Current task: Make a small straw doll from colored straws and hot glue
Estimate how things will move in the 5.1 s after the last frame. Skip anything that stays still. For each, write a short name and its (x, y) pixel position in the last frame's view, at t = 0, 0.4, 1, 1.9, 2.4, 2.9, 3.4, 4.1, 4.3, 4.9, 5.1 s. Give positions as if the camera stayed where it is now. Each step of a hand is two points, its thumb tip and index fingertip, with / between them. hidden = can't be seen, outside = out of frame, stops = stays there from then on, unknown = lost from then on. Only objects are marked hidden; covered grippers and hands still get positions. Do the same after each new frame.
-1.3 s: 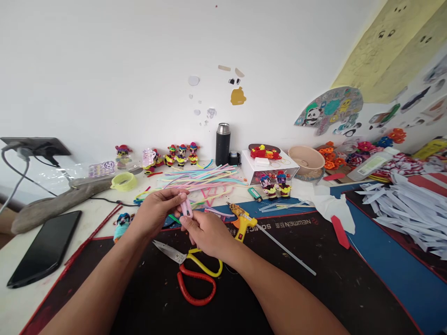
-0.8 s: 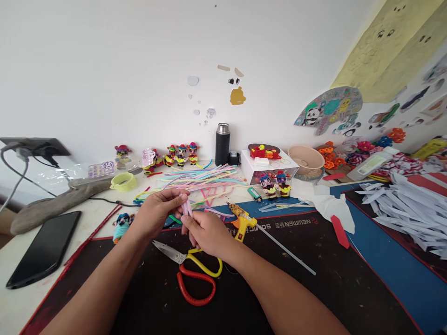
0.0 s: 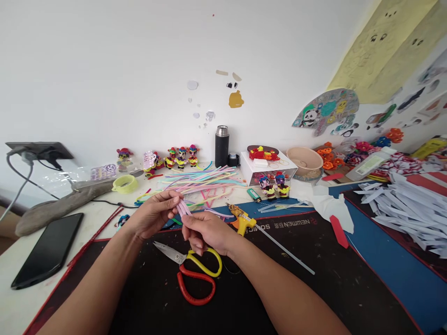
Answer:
left hand: (182, 200)/(181, 197) (182, 198)/(180, 197) (188, 200)/(181, 200) (188, 201)/(182, 200) (189, 204)/(183, 202) (189, 203)/(183, 203) (186, 201)/(183, 202) (182, 207)/(187, 207) (183, 204)/(184, 204) (184, 201)/(186, 199) (184, 201)/(186, 199)
right hand: (179, 215)/(187, 236) (180, 214)/(185, 236) (183, 217)/(191, 229) (183, 218)/(188, 235) (182, 221)/(187, 235) (181, 221)/(187, 237) (181, 221)/(187, 242) (175, 222)/(184, 248) (178, 218)/(184, 240) (180, 211)/(184, 235) (180, 212)/(183, 234)

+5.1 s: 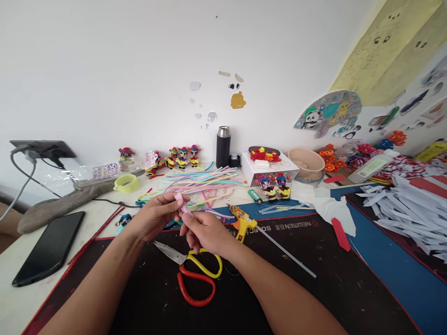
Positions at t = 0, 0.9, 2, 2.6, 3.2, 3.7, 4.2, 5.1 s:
folded pink straw piece: (182, 204) (183, 206) (189, 211) (190, 214) (189, 208) (190, 208) (185, 212) (187, 223)
left hand: (185, 201)/(187, 199) (184, 200)/(188, 203) (190, 207)/(190, 212) (185, 213)/(188, 215) (189, 206)/(191, 204) (191, 205)/(185, 212) (190, 218)/(183, 225) (192, 233)/(185, 238)
right hand: (181, 212)/(183, 235) (181, 211)/(185, 231) (189, 210)/(188, 221) (187, 216)/(190, 227) (189, 216)/(191, 226) (185, 213)/(187, 223) (187, 215)/(187, 225) (184, 218)/(191, 232)

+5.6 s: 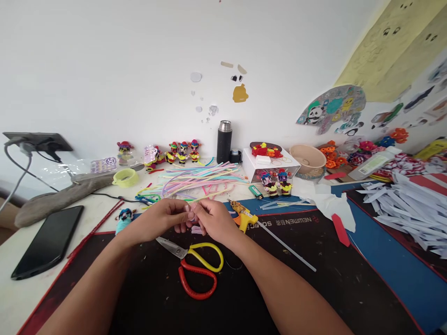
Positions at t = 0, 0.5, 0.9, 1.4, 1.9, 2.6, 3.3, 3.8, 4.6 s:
folded pink straw piece: (191, 213) (193, 212) (190, 199) (190, 208) (191, 208) (192, 205) (194, 203) stops
left hand: (199, 217)/(191, 225) (198, 209)/(195, 220) (191, 198)/(196, 192) (191, 209)/(198, 191) (192, 202)/(195, 188) (192, 204)/(189, 203) (196, 204)/(193, 203) (193, 203)/(194, 203) (197, 206)/(199, 205)
right hand: (192, 204)/(196, 219) (189, 204)/(193, 218) (189, 202)/(193, 208) (183, 215)/(185, 205) (187, 211)/(190, 207) (190, 206)/(193, 207) (193, 199)/(197, 207) (192, 201)/(195, 209) (194, 200)/(200, 208)

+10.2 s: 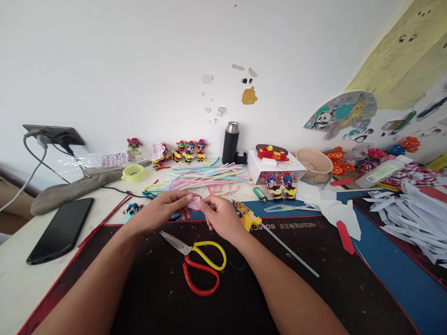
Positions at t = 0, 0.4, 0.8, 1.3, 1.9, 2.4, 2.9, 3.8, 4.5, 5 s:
left hand: (197, 199)/(202, 203) (200, 210)/(206, 203) (200, 210)/(209, 204) (199, 201)/(207, 198) (201, 204)/(208, 199) (201, 206)/(210, 198) (201, 210)/(210, 195) (205, 205)/(206, 194) (203, 200)/(204, 201) (198, 198)/(198, 193)
right hand: (197, 202)/(199, 212) (196, 203)/(198, 210) (195, 204)/(198, 212) (200, 197)/(202, 208) (196, 201)/(200, 211) (196, 199)/(200, 210) (194, 202)/(200, 210) (197, 200)/(201, 206) (199, 198)/(203, 205) (201, 195)/(205, 204)

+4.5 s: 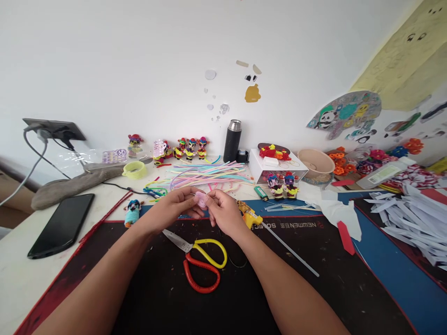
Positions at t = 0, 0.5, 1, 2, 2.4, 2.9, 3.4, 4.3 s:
folded pink straw piece: (199, 201) (197, 199) (192, 206) (195, 225) stops
left hand: (205, 198)/(206, 199) (200, 196)/(200, 191) (199, 200)/(194, 206) (196, 200)/(202, 201) (199, 203)/(204, 201) (201, 201)/(203, 202) (201, 199)/(199, 205) (197, 194)/(197, 195)

